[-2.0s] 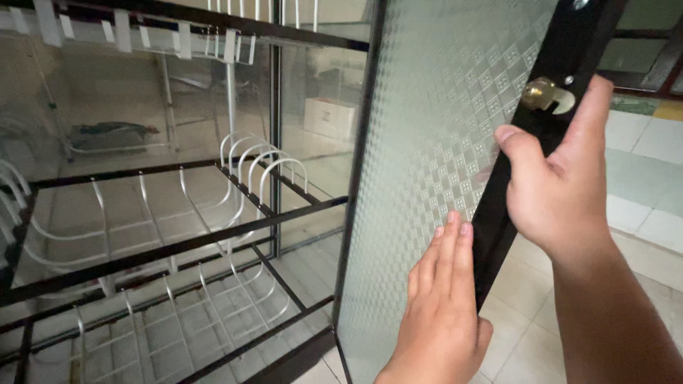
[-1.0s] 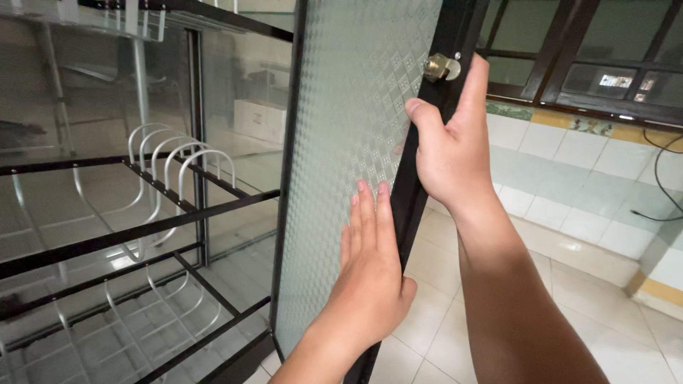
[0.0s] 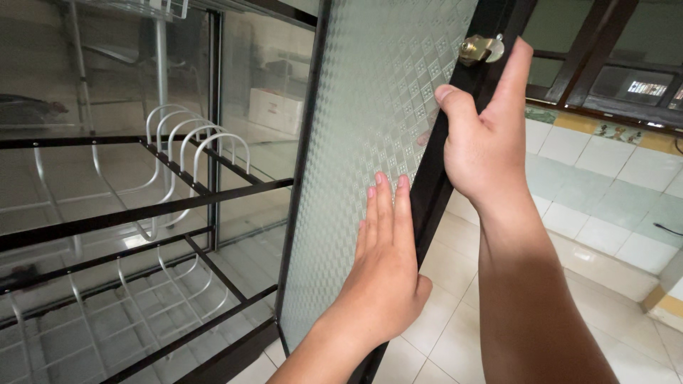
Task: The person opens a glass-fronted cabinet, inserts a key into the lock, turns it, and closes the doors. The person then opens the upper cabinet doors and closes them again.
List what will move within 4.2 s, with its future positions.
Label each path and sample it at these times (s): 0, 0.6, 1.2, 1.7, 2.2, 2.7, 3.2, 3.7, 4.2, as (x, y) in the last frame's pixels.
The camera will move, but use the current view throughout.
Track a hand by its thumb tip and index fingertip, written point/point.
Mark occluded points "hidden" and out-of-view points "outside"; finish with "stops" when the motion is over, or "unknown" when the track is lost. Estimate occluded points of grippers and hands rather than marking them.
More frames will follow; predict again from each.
black-framed patterned glass cabinet door: (388, 141) (386, 139) (387, 139) (389, 141) (399, 134) (404, 135) (401, 133) (320, 99) (242, 89)
bunch of black-headed keys: hidden hidden hidden hidden hidden hidden hidden (332, 52) (230, 16)
brass hook lock latch: (482, 49) (483, 46) (483, 45) (487, 49) (480, 62) (485, 62) (466, 67) (294, 5) (166, 7)
left hand: (418, 277)/(394, 181) (418, 276)/(394, 179) (420, 276)/(394, 181) (431, 276)/(402, 174) (435, 95)/(443, 46) (483, 83)/(501, 53) (489, 68)/(464, 51) outside (136, 41)/outside
right hand: (445, 87)/(482, 28) (448, 94)/(481, 39) (449, 92)/(483, 36) (451, 88)/(487, 31) (450, 96)/(477, 47) (448, 88)/(469, 56) (454, 74)/(460, 50) (295, 57)/outside (223, 15)/outside

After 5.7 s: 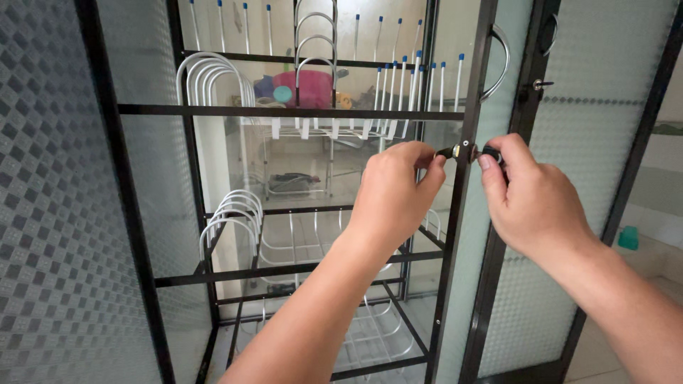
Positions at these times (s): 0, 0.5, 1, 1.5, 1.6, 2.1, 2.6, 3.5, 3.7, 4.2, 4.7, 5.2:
black-framed patterned glass cabinet door: (472, 208) (482, 210) (531, 200) (585, 198) (598, 200) (598, 200) (594, 204) (600, 208) stops
bunch of black-headed keys: (490, 154) (502, 151) (563, 161) hidden hidden hidden hidden hidden hidden hidden hidden hidden
brass hook lock latch: (447, 153) (457, 151) (514, 160) (645, 164) (670, 164) outside outside outside outside outside stops
left hand: (441, 159)/(433, 156) (450, 157)/(448, 152) (548, 289)/(507, 201) (619, 365)/(592, 263) (635, 375)/(604, 275) outside/(614, 286) (637, 383)/(609, 281) outside/(624, 279) outside/(624, 281) (664, 369)/(632, 285) (646, 349)/(633, 279) (666, 377)/(629, 277)
right hand: (484, 161)/(493, 152) (495, 153)/(498, 152) (559, 165)/(555, 169) (590, 195)/outside (612, 175)/outside (665, 140)/outside (672, 147)/outside outside outside outside outside outside

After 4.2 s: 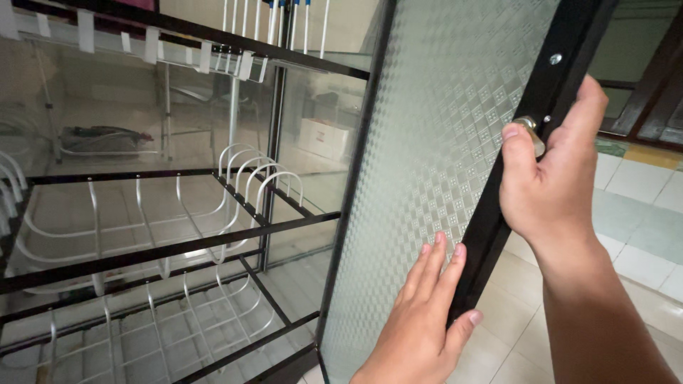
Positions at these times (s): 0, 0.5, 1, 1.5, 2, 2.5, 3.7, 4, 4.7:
left hand: (474, 317)/(457, 249) (466, 305)/(459, 244) (475, 323)/(456, 242) (466, 322)/(452, 243) stops

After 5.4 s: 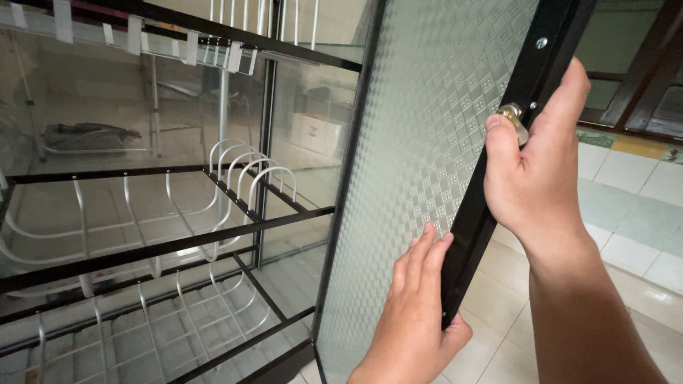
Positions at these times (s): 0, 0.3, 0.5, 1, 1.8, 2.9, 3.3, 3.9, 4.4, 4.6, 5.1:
brass hook lock latch: (515, 123) (516, 121) (515, 123) (516, 122) (514, 123) (514, 122) (513, 122) (514, 122) (505, 119) (499, 117) (495, 118)
right hand: (502, 116)/(552, 60) (503, 119)/(552, 58) (502, 120)/(550, 60) (501, 120)/(552, 59) (502, 121)/(549, 60) (503, 118)/(551, 58) (502, 120)/(549, 58) (502, 118)/(548, 57) (481, 114)/(546, 56) (468, 124)/(547, 52) (481, 135)/(541, 54)

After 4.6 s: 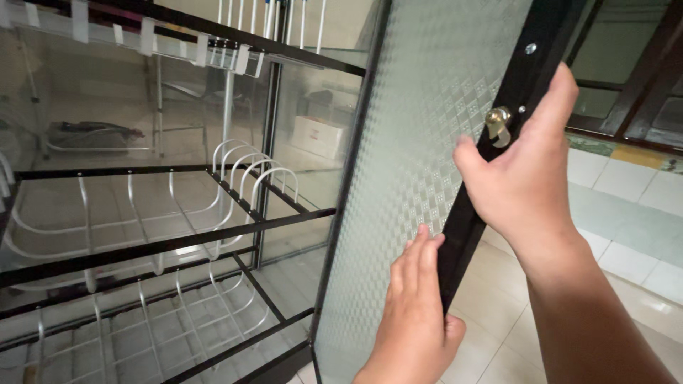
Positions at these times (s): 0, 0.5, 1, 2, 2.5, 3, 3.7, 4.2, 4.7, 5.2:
left hand: (449, 317)/(434, 237) (449, 318)/(434, 238) (449, 317)/(434, 236) (443, 319)/(433, 236) (443, 319)/(431, 237) (442, 320)/(432, 237) (440, 319)/(431, 236) (442, 319)/(432, 236) (444, 320)/(431, 237) (439, 231)/(421, 177)
right hand: (468, 132)/(545, 64) (481, 143)/(540, 65) (481, 137)/(539, 61) (476, 134)/(538, 68) (472, 135)/(532, 73) (473, 135)/(530, 73) (474, 137)/(531, 71) (474, 135)/(529, 72) stops

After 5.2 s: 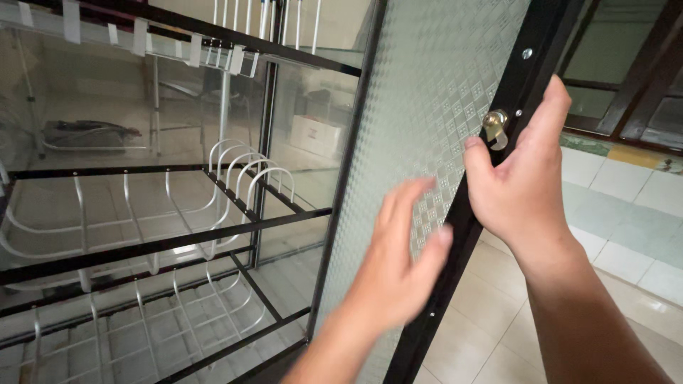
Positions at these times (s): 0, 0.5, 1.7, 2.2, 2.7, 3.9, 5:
black-framed patterned glass cabinet door: (423, 175) (433, 174) (428, 170) (431, 174) (429, 172) (431, 177) (437, 150)
bunch of black-headed keys: hidden hidden (512, 128) (511, 132) (511, 131) (494, 148) (496, 143)
brass hook lock latch: (495, 129) hidden (485, 117) (482, 120) (484, 118) hidden (456, 105)
left hand: (444, 234)/(426, 180) (507, 146)/(512, 125) (493, 134)/(467, 131) (486, 135)/(467, 129) (493, 130)/(474, 123) (466, 147)/(458, 137) (446, 119)/(449, 84)
right hand: (476, 135)/(537, 76) (482, 128)/(533, 72) (478, 129)/(502, 112) (459, 135)/(498, 107) (476, 132)/(500, 108) (460, 153)/(485, 126) (478, 125)/(501, 154)

